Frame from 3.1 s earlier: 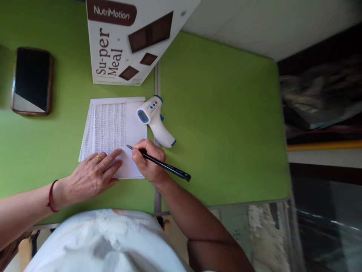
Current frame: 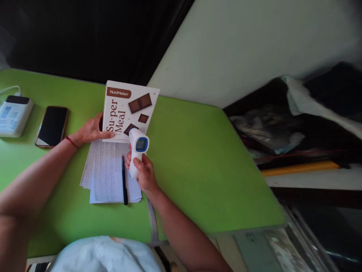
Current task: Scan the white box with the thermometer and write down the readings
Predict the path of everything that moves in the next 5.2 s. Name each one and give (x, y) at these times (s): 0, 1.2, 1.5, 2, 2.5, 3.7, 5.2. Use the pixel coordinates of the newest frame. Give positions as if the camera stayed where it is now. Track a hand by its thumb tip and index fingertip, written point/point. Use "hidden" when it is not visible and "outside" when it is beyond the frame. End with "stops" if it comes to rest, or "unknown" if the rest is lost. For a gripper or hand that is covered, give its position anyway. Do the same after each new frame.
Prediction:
white Su-per Meal box: (129, 112) (129, 112) (130, 111) (125, 105) (124, 105) (124, 99) (122, 99)
left hand: (114, 136)/(110, 119) (113, 136)/(109, 119) (114, 133)/(109, 120) (111, 129)/(106, 118) (112, 127)/(107, 118) (109, 119)/(106, 111) (105, 122)/(99, 105)
right hand: (131, 158)/(129, 159) (128, 160)/(126, 160) (128, 161)/(126, 161) (128, 161)/(126, 158) (127, 161)/(126, 159) (128, 160)/(127, 161) (134, 159)/(135, 153)

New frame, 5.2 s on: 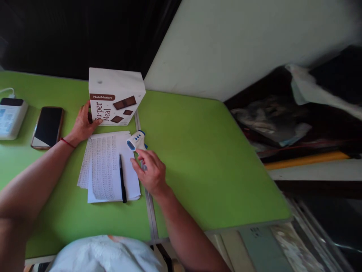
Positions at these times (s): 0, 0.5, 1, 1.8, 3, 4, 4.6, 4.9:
black pen: (122, 178) (126, 176) (133, 177) (147, 179) (142, 180) (144, 180) stops
left hand: (102, 122)/(95, 105) (101, 121)/(90, 103) (108, 191)/(114, 188) (113, 197)/(117, 188) stops
right hand: (131, 158)/(132, 152) (124, 170)/(118, 160) unknown

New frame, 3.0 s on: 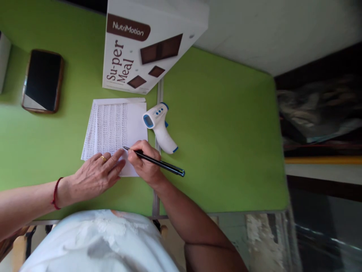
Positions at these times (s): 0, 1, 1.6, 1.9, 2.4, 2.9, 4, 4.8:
white Su-per Meal box: (149, 41) (149, 41) (149, 41) (149, 41) (149, 41) (149, 41) (149, 41) (141, 32)
black pen: (154, 161) (158, 161) (157, 161) (160, 161) (161, 160) (161, 160) (145, 157) (129, 159)
left hand: (118, 172)/(121, 164) (118, 171)/(122, 162) (119, 172)/(122, 162) (118, 171)/(122, 162) (118, 172)/(122, 162) (118, 172)/(122, 162) (113, 178)/(116, 172) (109, 92)/(96, 49)
right hand: (129, 150)/(132, 156) (131, 150)/(134, 156) (132, 149)/(135, 156) (134, 149)/(136, 156) (135, 148)/(137, 155) (134, 149)/(136, 155) (141, 146)/(131, 136) (126, 149)/(127, 133)

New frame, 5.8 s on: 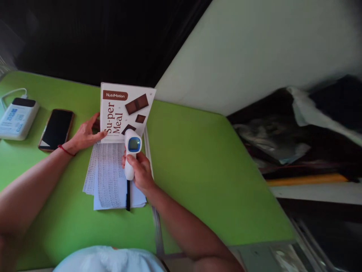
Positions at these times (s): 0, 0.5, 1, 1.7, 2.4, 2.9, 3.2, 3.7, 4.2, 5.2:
white and blue infrared thermometer: (132, 152) (131, 154) (131, 154) (131, 154) (130, 155) (130, 155) (130, 155) (132, 157) (139, 154) (147, 154)
left hand: (109, 132)/(107, 117) (109, 133)/(110, 123) (111, 135)/(110, 124) (112, 135)/(109, 123) (111, 135)/(110, 124) (112, 135)/(109, 124) (111, 135)/(109, 123) (112, 138)/(109, 123) (109, 134)/(105, 118) (113, 134)/(107, 115)
right hand: (126, 154)/(127, 156) (124, 157)/(123, 162) (124, 157)/(122, 164) (124, 157)/(123, 165) (124, 158)/(123, 165) (124, 158)/(122, 165) (124, 157)/(122, 164) (127, 162)/(127, 166) (134, 159)/(133, 158) (136, 171)/(129, 173)

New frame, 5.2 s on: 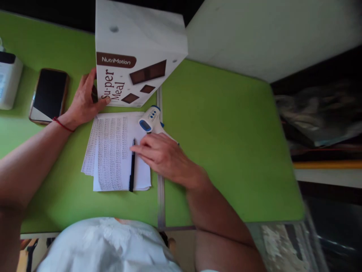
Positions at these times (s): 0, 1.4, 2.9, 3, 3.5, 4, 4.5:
black pen: (132, 165) (160, 179) (161, 179) (160, 180) (162, 179) stops
left hand: (113, 104)/(105, 76) (118, 125)/(111, 70) (120, 121)/(107, 66) (120, 120)/(105, 65) (119, 119)/(99, 63) (120, 121)/(106, 66) (120, 120)/(106, 69)
right hand: (141, 148)/(133, 150) (129, 164)/(132, 167) (131, 164)/(133, 170) (130, 164)/(134, 170) (131, 164)/(134, 169) stops

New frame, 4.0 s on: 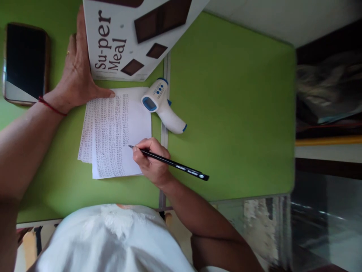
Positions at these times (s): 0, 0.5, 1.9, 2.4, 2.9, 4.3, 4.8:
white Su-per Meal box: (136, 28) (136, 28) outside outside outside (134, 10) (135, 8)
white and blue infrared thermometer: (163, 107) (163, 107) (163, 107) (158, 101) (241, 52) (138, 99) (139, 99)
black pen: (169, 162) (167, 162) (145, 159) (135, 159) stops
left hand: (115, 100)/(94, 21) (115, 99)/(94, 26) (105, 77)/(83, 6) unknown
right hand: (133, 148)/(137, 153) (132, 148)/(136, 153) (142, 143)/(127, 140) (151, 114)/(153, 104) (195, 98)/(180, 90) (128, 109)/(126, 117) (128, 108)/(126, 116)

